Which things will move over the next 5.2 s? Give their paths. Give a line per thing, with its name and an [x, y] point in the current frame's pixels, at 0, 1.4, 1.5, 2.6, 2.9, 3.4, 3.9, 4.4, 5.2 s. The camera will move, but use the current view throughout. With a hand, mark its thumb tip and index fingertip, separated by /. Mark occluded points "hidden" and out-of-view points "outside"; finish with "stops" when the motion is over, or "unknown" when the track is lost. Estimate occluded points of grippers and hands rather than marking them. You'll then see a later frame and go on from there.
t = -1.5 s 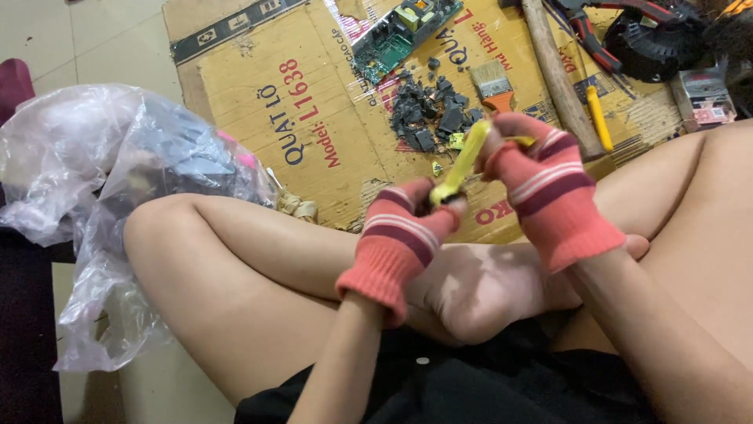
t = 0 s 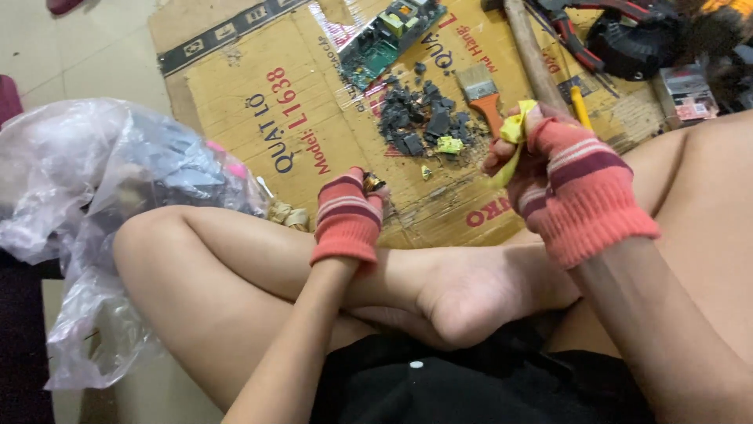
small black transformer bobbin with copper coil: [373, 184] [379, 165] [398, 172] [391, 165] [387, 163] [389, 159] [401, 149] [398, 174] [413, 180]
yellow tape strip: [513, 135] [303, 161] stops
left hand: [388, 196]/[374, 186] [384, 177]/[390, 168] [418, 189]/[409, 173] [365, 184]/[373, 185] [358, 179]/[367, 185] [367, 184]/[372, 183] [387, 154]/[403, 150] [384, 164]/[396, 174] [400, 166]/[406, 195]
right hand: [522, 112]/[517, 107] [390, 173]/[385, 172] [402, 172]/[396, 164] [405, 171]/[409, 174] [405, 176]/[388, 166] [408, 166]/[399, 164] [410, 161]/[393, 131] [406, 165]/[402, 159] [421, 174]/[414, 162]

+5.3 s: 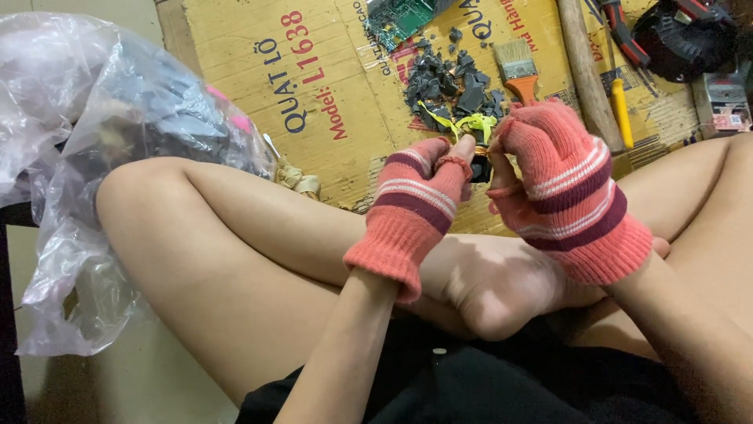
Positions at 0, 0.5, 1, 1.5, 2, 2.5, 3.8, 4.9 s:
small black transformer bobbin with copper coil: [479, 163] [476, 158] [466, 141] [467, 139] [476, 146] [474, 138] [474, 143] [467, 145]
left hand: [466, 145]/[465, 182] [465, 151]/[464, 156] [464, 155]/[464, 136] [465, 162]/[461, 125] [478, 166]/[475, 135] [481, 164]/[477, 124] [478, 165]/[482, 122] [453, 159]/[467, 119]
right hand: [497, 161]/[498, 141] [500, 147]/[502, 141] [496, 159]/[492, 131] [494, 159]/[494, 131] [501, 157]/[502, 153] [502, 145]/[501, 126] [500, 162]/[515, 150] [491, 152]/[478, 141]

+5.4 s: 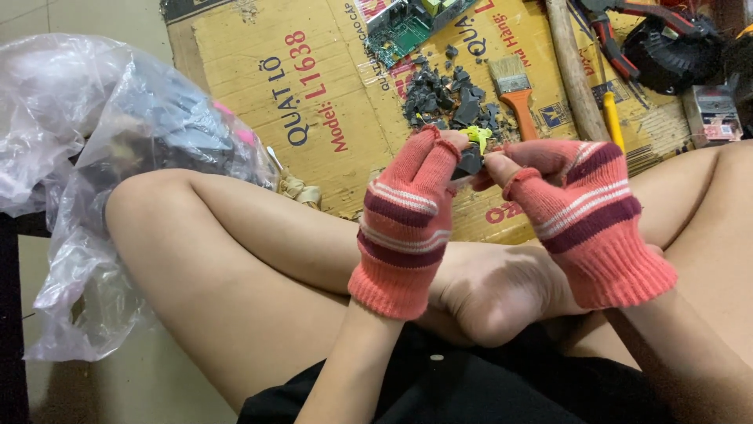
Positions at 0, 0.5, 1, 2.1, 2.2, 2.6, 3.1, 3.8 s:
small black transformer bobbin with copper coil: [468, 161] [477, 165] [454, 154] [458, 185] [447, 175] [413, 163] [436, 155] [468, 143]
length of copper wire: hidden hidden [478, 167] [488, 169] [494, 167] [521, 153] [626, 103] [670, 9]
left hand: [451, 177]/[464, 133] [449, 175]/[458, 136] [450, 180]/[450, 129] [464, 212]/[473, 169] [455, 197]/[459, 168] [382, 148]/[405, 164] [367, 160]/[368, 162] [496, 162]/[471, 135]
right hand: [494, 164]/[479, 178] [497, 168]/[485, 170] [489, 170]/[477, 165] [498, 177]/[489, 175] [503, 176]/[495, 166] [533, 152]/[524, 145] [658, 84]/[649, 87] outside/[705, 8]

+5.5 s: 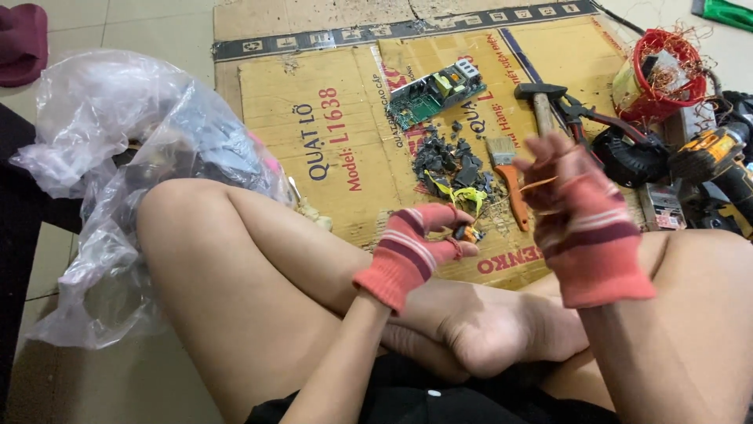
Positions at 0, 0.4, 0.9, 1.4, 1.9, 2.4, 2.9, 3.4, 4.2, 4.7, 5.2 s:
small black transformer bobbin with copper coil: [466, 233] [408, 188] [445, 211] [424, 197] [454, 219] [438, 210] [438, 207] [476, 247] [425, 205] [470, 241] [448, 230]
length of copper wire: [546, 179] [486, 249] [501, 212] [469, 239] [488, 206] [486, 214] [466, 232] [497, 198] [524, 236] [526, 186] [483, 233]
left hand: [474, 250]/[473, 220] [424, 193]/[409, 183] [456, 219]/[439, 207] [440, 201]/[423, 195] [468, 237]/[459, 207] [453, 224]/[440, 201] [450, 220]/[437, 200] [482, 267]/[480, 244] [442, 221]/[423, 209] [478, 259]/[467, 243] [451, 241]/[452, 231]
right hand: [576, 156]/[548, 144] [467, 222]/[461, 258] [485, 202]/[496, 191] [463, 221]/[447, 230] [487, 195]/[484, 186] [447, 225]/[478, 175] [450, 256]/[438, 234] [498, 192]/[489, 196] [533, 233]/[512, 238] [533, 169]/[529, 157] [473, 244]/[463, 230]

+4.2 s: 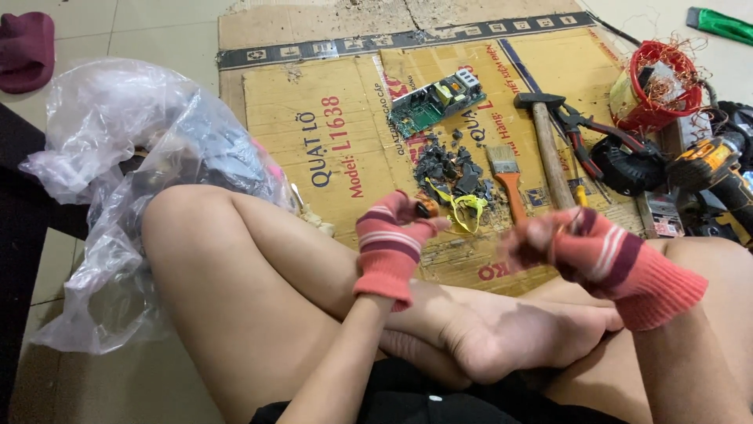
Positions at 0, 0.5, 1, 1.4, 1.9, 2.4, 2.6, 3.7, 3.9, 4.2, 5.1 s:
small black transformer bobbin with copper coil: [426, 208] [470, 244] [448, 233] [446, 233] [411, 191] [455, 223] [478, 251] [422, 190] [425, 194] [428, 194] [428, 203]
length of copper wire: [524, 239] [525, 191] [483, 236] [495, 214] [491, 214] [528, 178] [537, 171] [546, 142] [548, 149] [559, 158] [474, 240]
left hand: [443, 225]/[424, 212] [478, 261]/[468, 246] [451, 244]/[453, 234] [457, 240]/[451, 230] [429, 207]/[423, 186] [460, 239]/[464, 220] [476, 261]/[484, 240] [437, 203]/[429, 188] [427, 201]/[422, 196] [422, 198]/[422, 195] [441, 213]/[426, 193]
right hand: [532, 237]/[511, 241] [532, 174]/[528, 163] [473, 246]/[463, 233] [500, 228]/[489, 216] [485, 222]/[475, 213] [538, 160]/[535, 174] [496, 179]/[493, 158] [503, 147]/[506, 111] [511, 161]/[512, 125] [519, 152]/[522, 155] [449, 253]/[462, 259]

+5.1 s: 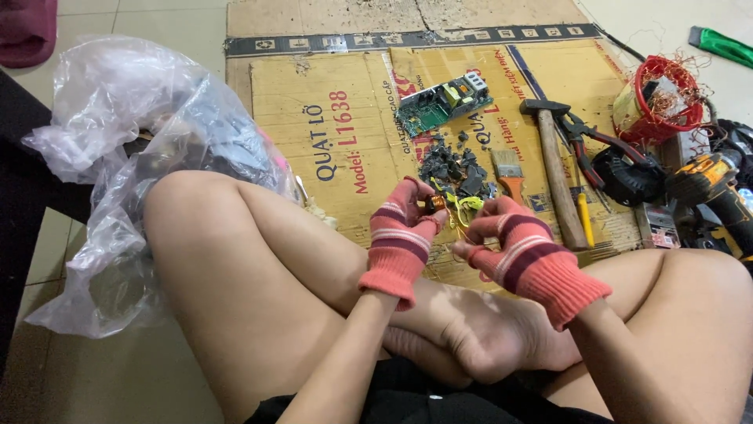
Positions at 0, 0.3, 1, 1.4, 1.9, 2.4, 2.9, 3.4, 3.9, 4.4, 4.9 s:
small black transformer bobbin with copper coil: [434, 204] [457, 220] [433, 207] [462, 237] [432, 201] [413, 203] [456, 174] [434, 181] [444, 203] [479, 217] [495, 228]
length of copper wire: [480, 241] [483, 199] [514, 194] [560, 156] [638, 160] [621, 189] [475, 222] [504, 196] [513, 182] [600, 142] [616, 113]
left hand: [446, 215]/[432, 194] [459, 232]/[457, 196] [448, 217]/[433, 199] [456, 250]/[459, 229] [433, 217]/[436, 191] [414, 221]/[420, 202] [449, 185]/[455, 168] [441, 195]/[444, 174] [448, 212]/[447, 194] [471, 227]/[468, 201] [492, 245]/[495, 214]
right hand: [455, 253]/[467, 260] [488, 175]/[480, 176] [538, 142]/[536, 143] [593, 122]/[584, 126] [681, 140]/[665, 146] [645, 144]/[633, 160] [468, 234]/[449, 202] [492, 185]/[489, 170] [518, 158]/[539, 146] [619, 134]/[624, 137] [628, 90]/[633, 116]

